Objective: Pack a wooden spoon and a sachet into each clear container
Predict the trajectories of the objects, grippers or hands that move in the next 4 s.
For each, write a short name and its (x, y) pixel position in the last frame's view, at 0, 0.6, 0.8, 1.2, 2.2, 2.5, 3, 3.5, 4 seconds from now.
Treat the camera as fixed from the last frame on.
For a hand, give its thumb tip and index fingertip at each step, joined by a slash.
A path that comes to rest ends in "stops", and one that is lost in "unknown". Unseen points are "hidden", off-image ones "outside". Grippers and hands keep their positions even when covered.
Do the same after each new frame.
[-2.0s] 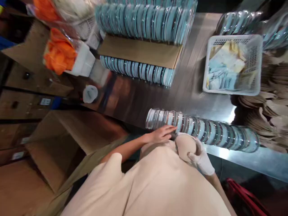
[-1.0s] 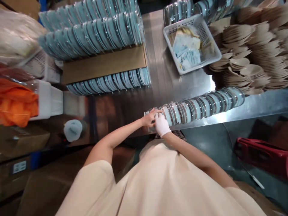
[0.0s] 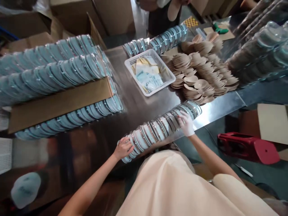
row of clear containers: (160, 130) (165, 125) stops
wooden spoon: hidden hidden (206, 83) (184, 108) (183, 121) (163, 147) (122, 149) hidden hidden
small sachet: hidden hidden hidden hidden (172, 126) (152, 145) hidden hidden hidden
left hand: (133, 146)/(132, 148) (134, 140)/(129, 146) (134, 117)/(132, 124) (164, 86)/(163, 85) (173, 117)/(172, 118) (146, 142)/(153, 134) (121, 158)/(124, 139) (119, 159)/(121, 138) (148, 142)/(142, 126)
right hand: (179, 118)/(177, 117) (189, 89)/(191, 90) (202, 87)/(203, 86) (194, 117)/(194, 116) (185, 123)/(184, 117) (163, 143)/(161, 135) (123, 151)/(122, 142) (121, 148)/(121, 140) (178, 137)/(177, 132)

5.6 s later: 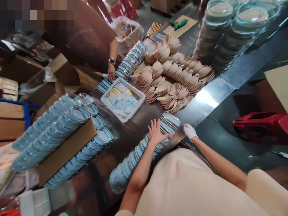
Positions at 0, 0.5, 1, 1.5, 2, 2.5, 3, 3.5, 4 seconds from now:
left hand: (170, 132)/(159, 118) (168, 132)/(161, 121) (167, 135)/(154, 121) (164, 139)/(151, 127) (163, 137)/(153, 127) (158, 148)/(148, 134) (158, 146)/(150, 134) (158, 145)/(149, 134) (151, 156)/(142, 141)
right hand: (178, 124)/(177, 124) (175, 131)/(174, 135) (166, 125)/(166, 124) (165, 137)/(167, 140) (164, 135)/(165, 139) (167, 143)/(166, 142) (162, 146)/(163, 147) (154, 136)/(154, 138) (157, 152)/(157, 152)

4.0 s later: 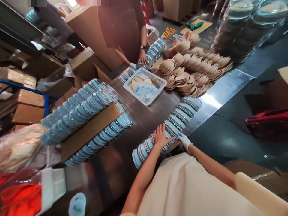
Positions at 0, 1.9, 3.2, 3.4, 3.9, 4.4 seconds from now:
left hand: (173, 138)/(163, 124) (168, 140)/(165, 132) (165, 144)/(156, 129) (163, 148)/(156, 132) (161, 145)/(153, 131) (161, 147)/(149, 133)

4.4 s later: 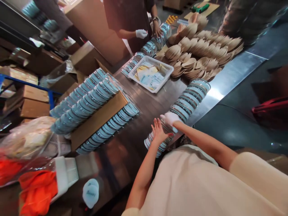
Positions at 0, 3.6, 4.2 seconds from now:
left hand: (170, 133)/(158, 120) (160, 154)/(142, 141) (181, 124)/(170, 115)

